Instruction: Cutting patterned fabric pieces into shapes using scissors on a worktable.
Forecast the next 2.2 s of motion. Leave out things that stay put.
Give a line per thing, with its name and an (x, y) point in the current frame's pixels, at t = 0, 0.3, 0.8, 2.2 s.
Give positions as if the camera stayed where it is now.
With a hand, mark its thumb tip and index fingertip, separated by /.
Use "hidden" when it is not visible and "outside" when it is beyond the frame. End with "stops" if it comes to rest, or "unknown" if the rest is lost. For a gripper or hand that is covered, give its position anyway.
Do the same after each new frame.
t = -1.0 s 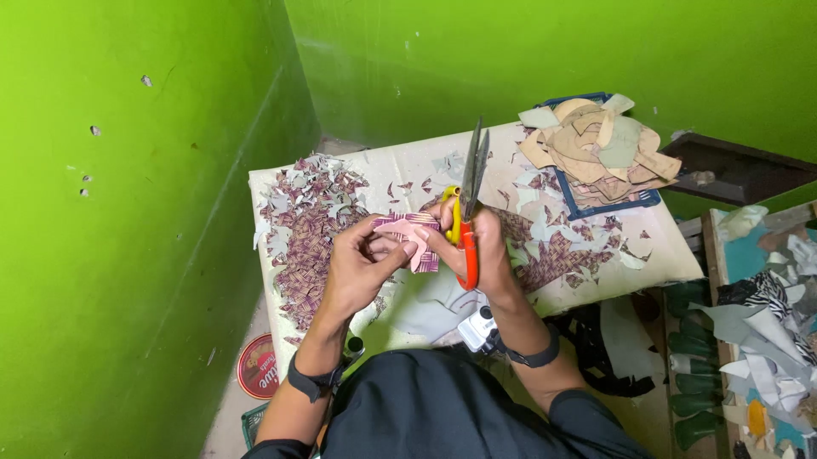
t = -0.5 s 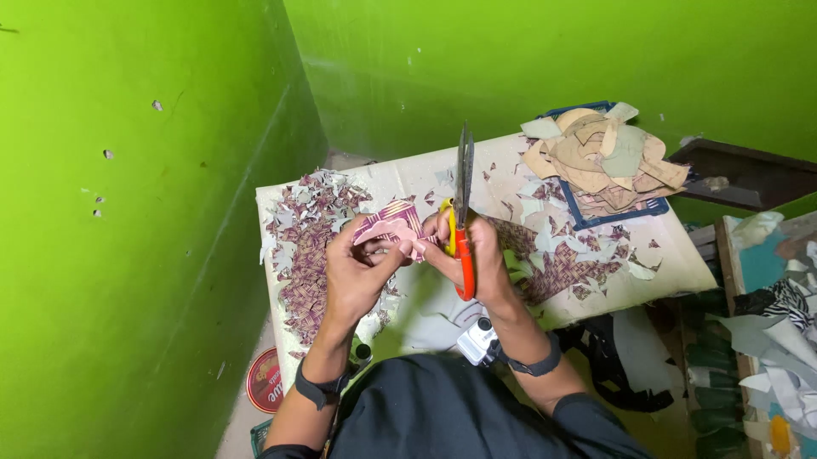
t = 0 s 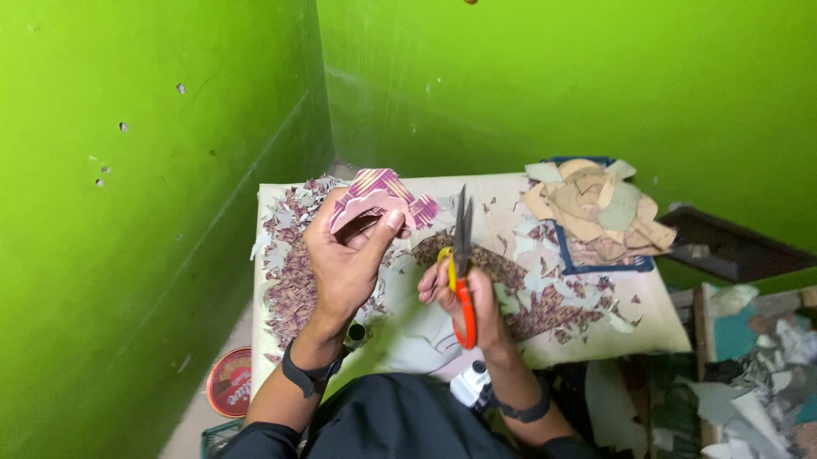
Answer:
purple patterned fabric piece with pink template: (380, 198) (391, 198) (402, 208) (380, 194)
scissors with orange and yellow handles: (461, 270) (463, 282) (527, 243) (435, 270)
left hand: (394, 213)/(384, 194) (404, 216)/(391, 195) (416, 229)/(411, 209) (395, 209)/(387, 196)
right hand: (434, 294)/(442, 287) (439, 303)/(443, 287) (446, 243)/(470, 240) (434, 310)/(417, 279)

